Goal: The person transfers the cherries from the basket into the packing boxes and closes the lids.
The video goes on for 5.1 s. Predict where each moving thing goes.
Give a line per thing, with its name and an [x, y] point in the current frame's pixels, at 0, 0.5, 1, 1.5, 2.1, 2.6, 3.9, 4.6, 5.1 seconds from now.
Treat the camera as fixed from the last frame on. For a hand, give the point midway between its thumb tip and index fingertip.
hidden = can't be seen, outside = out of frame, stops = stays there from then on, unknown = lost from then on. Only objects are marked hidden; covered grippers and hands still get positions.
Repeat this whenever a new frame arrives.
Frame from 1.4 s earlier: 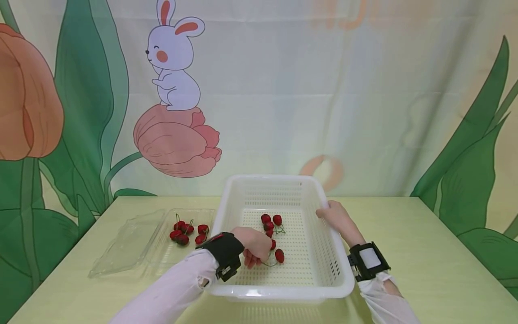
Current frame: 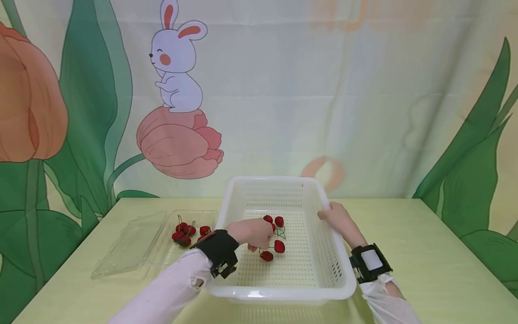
pair of red cherries: [273, 251] [271, 249] [273, 242] [271, 234] [267, 228] [263, 220] [241, 206] [228, 206] [219, 207]
left hand: [256, 234] [255, 230] [257, 225] [254, 217] [251, 213] [248, 209] [228, 200] [216, 200] [208, 202]

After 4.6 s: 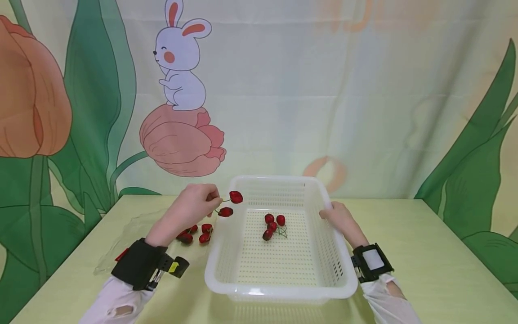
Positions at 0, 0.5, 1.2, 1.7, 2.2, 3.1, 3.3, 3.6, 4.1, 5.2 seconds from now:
pair of red cherries: [230, 204] [221, 205] [208, 213] [198, 217] [193, 221] [183, 227] [179, 227] [174, 229] [170, 238] [171, 249]
left hand: [218, 199] [210, 200] [199, 207] [189, 210] [185, 215] [176, 220] [174, 220] [170, 221] [167, 228] [167, 237]

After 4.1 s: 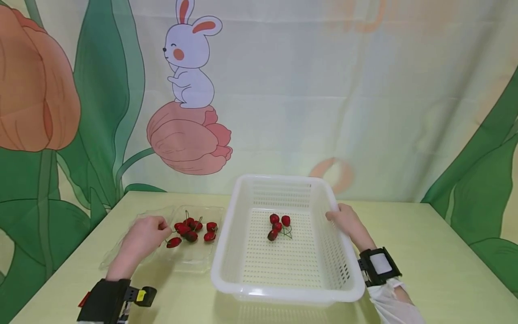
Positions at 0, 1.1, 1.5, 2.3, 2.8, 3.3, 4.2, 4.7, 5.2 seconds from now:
pair of red cherries: [176, 235] [176, 246] stops
left hand: [172, 225] [172, 234] [173, 234] [174, 230] [175, 227] [179, 223] [202, 194] [218, 183] [237, 180]

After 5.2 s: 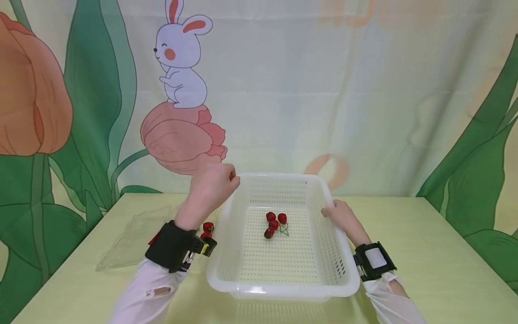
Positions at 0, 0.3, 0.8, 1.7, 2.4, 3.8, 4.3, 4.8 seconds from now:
left hand: [231, 179] [238, 180] [251, 183] [274, 193] [278, 208] [270, 221] [271, 219] [276, 214]

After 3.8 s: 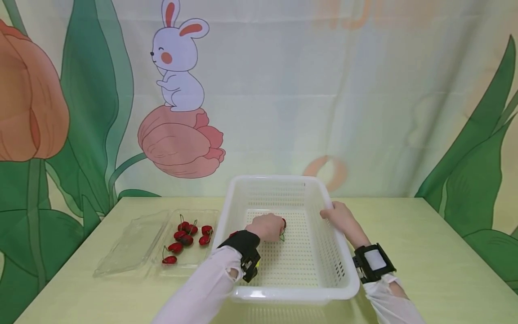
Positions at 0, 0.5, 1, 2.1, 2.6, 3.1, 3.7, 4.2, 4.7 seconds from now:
pair of red cherries: [280, 223] [282, 226] [284, 225] [290, 223] [289, 218] [288, 212] [288, 208] [290, 205] [293, 200]
left hand: [268, 224] [270, 222] [275, 216] [278, 208] [277, 204] [276, 200] [276, 196] [276, 193] [277, 188]

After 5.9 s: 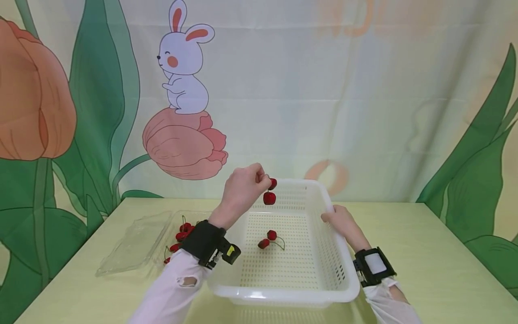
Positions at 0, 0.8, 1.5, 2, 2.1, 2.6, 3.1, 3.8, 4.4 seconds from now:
pair of red cherries: [270, 191] [244, 182] [217, 185] [207, 191] [205, 192] [199, 201] [195, 212] [190, 219] [191, 225]
left hand: [257, 180] [230, 172] [206, 175] [197, 180] [196, 181] [190, 189] [186, 199] [182, 205] [184, 210]

